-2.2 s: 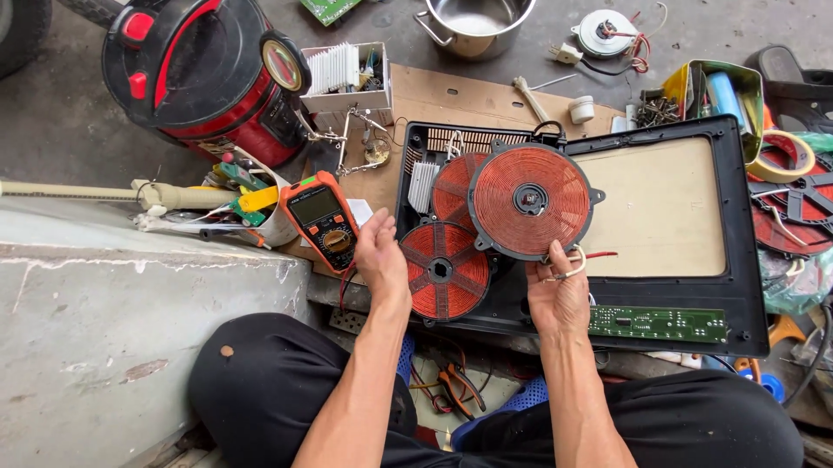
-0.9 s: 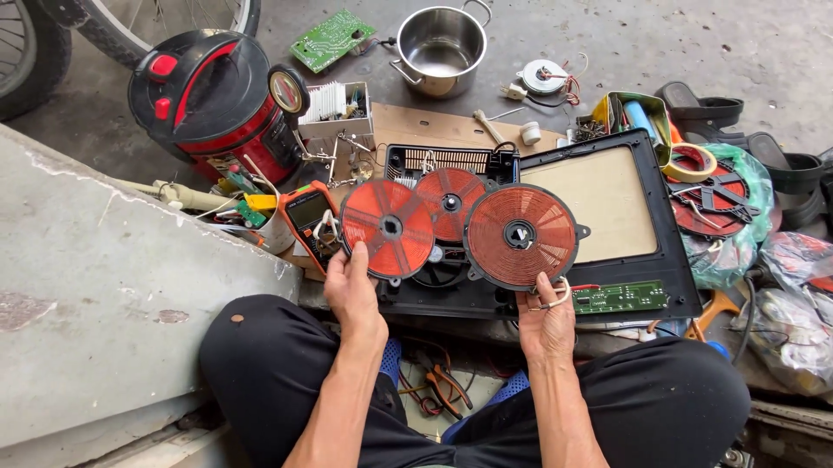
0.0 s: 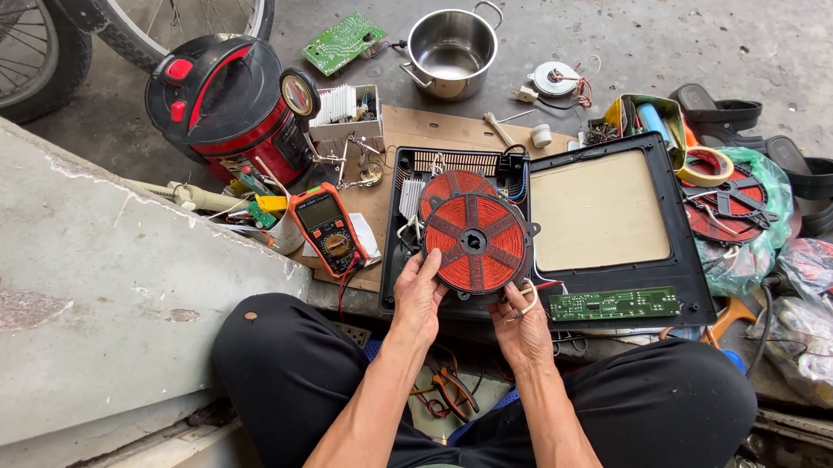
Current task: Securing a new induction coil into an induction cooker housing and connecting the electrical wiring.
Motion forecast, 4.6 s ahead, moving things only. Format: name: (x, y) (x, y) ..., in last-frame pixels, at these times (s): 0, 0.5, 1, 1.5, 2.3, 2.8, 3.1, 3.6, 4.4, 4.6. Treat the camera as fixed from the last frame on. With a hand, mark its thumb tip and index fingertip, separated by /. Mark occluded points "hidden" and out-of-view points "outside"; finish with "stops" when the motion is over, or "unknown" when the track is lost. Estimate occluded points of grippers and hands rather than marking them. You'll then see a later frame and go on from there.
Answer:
copper induction coil with plain spiral face: (518, 247) (497, 279) (497, 286) (495, 291) (459, 302) (441, 285) stops
copper induction coil with six black spokes: (474, 242) (473, 247) (441, 255) (475, 256) (440, 263) (421, 248) (414, 253) stops
left hand: (438, 250)/(437, 249) (441, 261)/(429, 268) (428, 263)/(416, 264) (446, 251)/(451, 243) (422, 253)/(408, 266) (411, 236)/(372, 241) (399, 249)/(366, 251) (463, 331)/(455, 321) (478, 327)/(476, 324) (480, 320)/(477, 322)
right hand: (507, 284)/(516, 281) (511, 287)/(515, 276) (523, 290)/(521, 278) (565, 294)/(554, 264) (489, 311)/(507, 291) (497, 312)/(491, 302) (499, 318)/(497, 309) (507, 328)/(501, 318) (489, 350)/(485, 339) (486, 351)/(490, 335)

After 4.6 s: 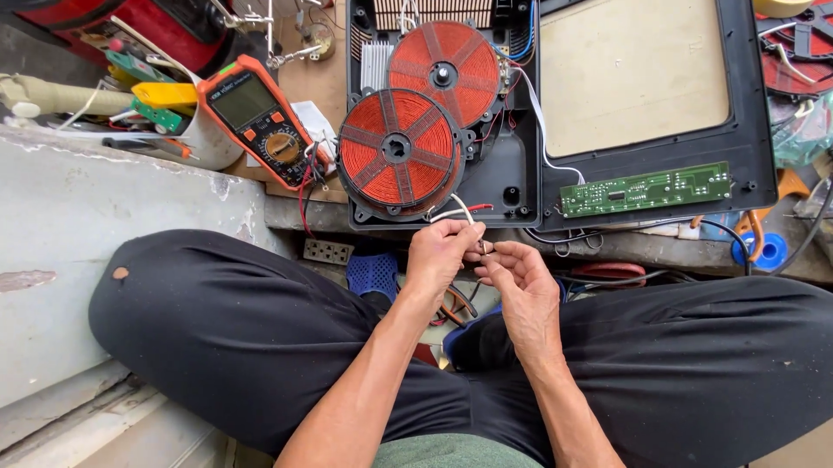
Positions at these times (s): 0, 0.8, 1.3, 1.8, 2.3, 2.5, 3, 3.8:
right hand: (492, 265)/(496, 245) (493, 253)/(492, 250) (493, 251)/(492, 248) (499, 250)/(495, 249) (492, 250)/(493, 246) (494, 249)/(493, 247) stops

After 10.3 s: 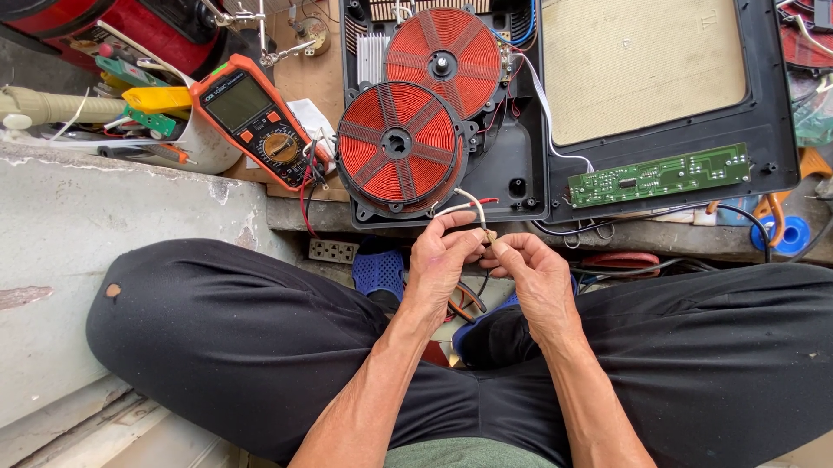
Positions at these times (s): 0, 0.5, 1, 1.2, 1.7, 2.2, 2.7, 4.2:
black cooker lid with beige panel and green circuit board: (659, 88) (659, 88) (659, 88) (659, 88) (676, 91) (697, 59) (623, 25) (568, 59)
left hand: (482, 236)/(473, 217) (500, 232)/(485, 211) (456, 242)/(453, 229) (442, 248)/(438, 237) (454, 249)/(448, 240) (458, 248)/(444, 235) (704, 142)/(622, 82) (742, 23)/(709, 40)
right hand: (496, 244)/(492, 244) (499, 245)/(498, 247) outside outside (827, 170)/(809, 156) (787, 192)/(814, 146) (700, 253)/(755, 152) (593, 406)/(586, 391)

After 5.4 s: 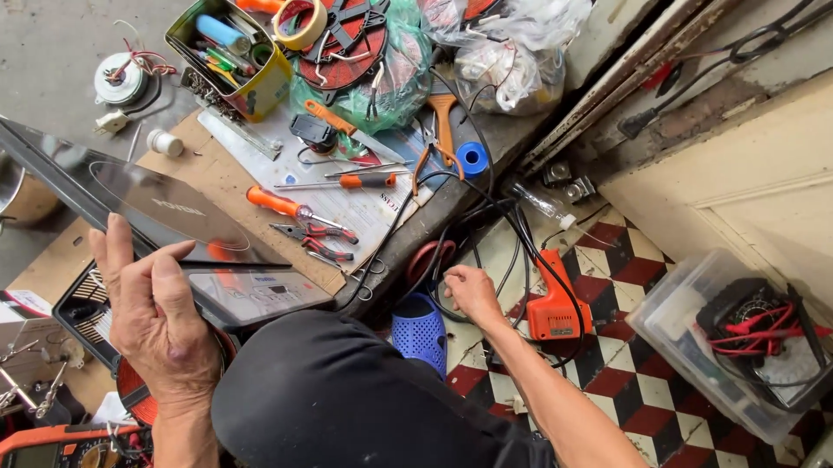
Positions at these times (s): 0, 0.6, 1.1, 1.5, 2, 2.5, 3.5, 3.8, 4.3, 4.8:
black cooker lid with beige panel and green circuit board: (163, 227) (171, 227) (171, 228) (165, 231) (159, 239) (175, 204) (270, 188) (277, 191) stops
blue pen: hidden (449, 279) (485, 296) (470, 250) (475, 228) (497, 262) (504, 165) (424, 140) hidden hidden
green utility knife: hidden hidden hidden hidden hidden (467, 261) (426, 197) (334, 174) (218, 257) (255, 317)
left hand: (167, 264)/(193, 247) (172, 265)/(197, 248) (169, 262)/(196, 249) (168, 268)/(195, 253) (174, 280)/(193, 260) (238, 231)/(238, 218) (378, 148)/(371, 138) (350, 210)/(352, 217) (247, 309)/(201, 275) (309, 364)/(242, 347)
right hand: (449, 279)/(442, 280) (451, 283)/(452, 289) (480, 307)/(473, 302) (466, 253)/(459, 268) (461, 251)/(454, 259) (485, 257)/(478, 257) (439, 177)/(457, 218) (386, 135)/(388, 140) (326, 217)/(320, 186) (249, 359)/(239, 350)

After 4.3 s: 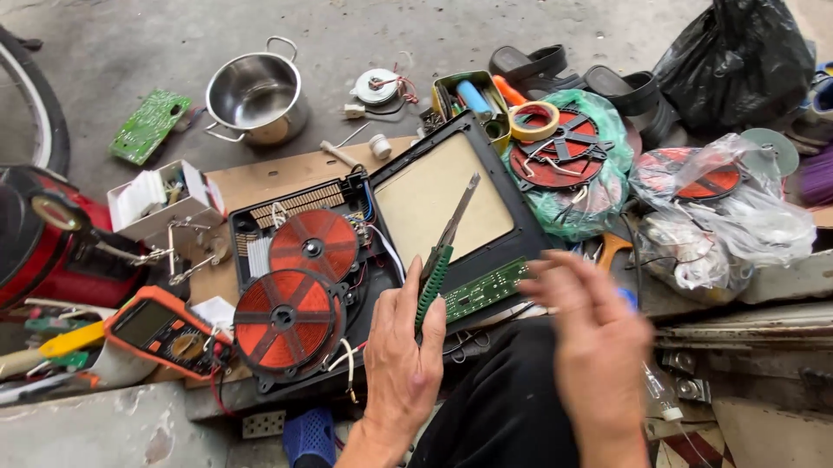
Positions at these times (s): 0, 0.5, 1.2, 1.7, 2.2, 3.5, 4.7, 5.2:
green utility knife: (441, 257) (420, 312) (337, 179) (436, 237) (415, 220) (396, 251) (371, 242) (378, 235)
left hand: (437, 306)/(417, 260) (427, 375)/(395, 326) (276, 376)/(281, 365) (28, 355)/(39, 340) (107, 372)/(136, 373) (223, 318)/(221, 305) (241, 289)/(229, 292) (235, 237)/(232, 228)
right hand: (545, 284)/(545, 259) (404, 340)/(390, 326) (337, 198)/(348, 220) (405, 194)/(412, 191) (411, 240)/(418, 235) (384, 267)/(398, 248) (377, 262)/(397, 258) (377, 249)/(396, 254)

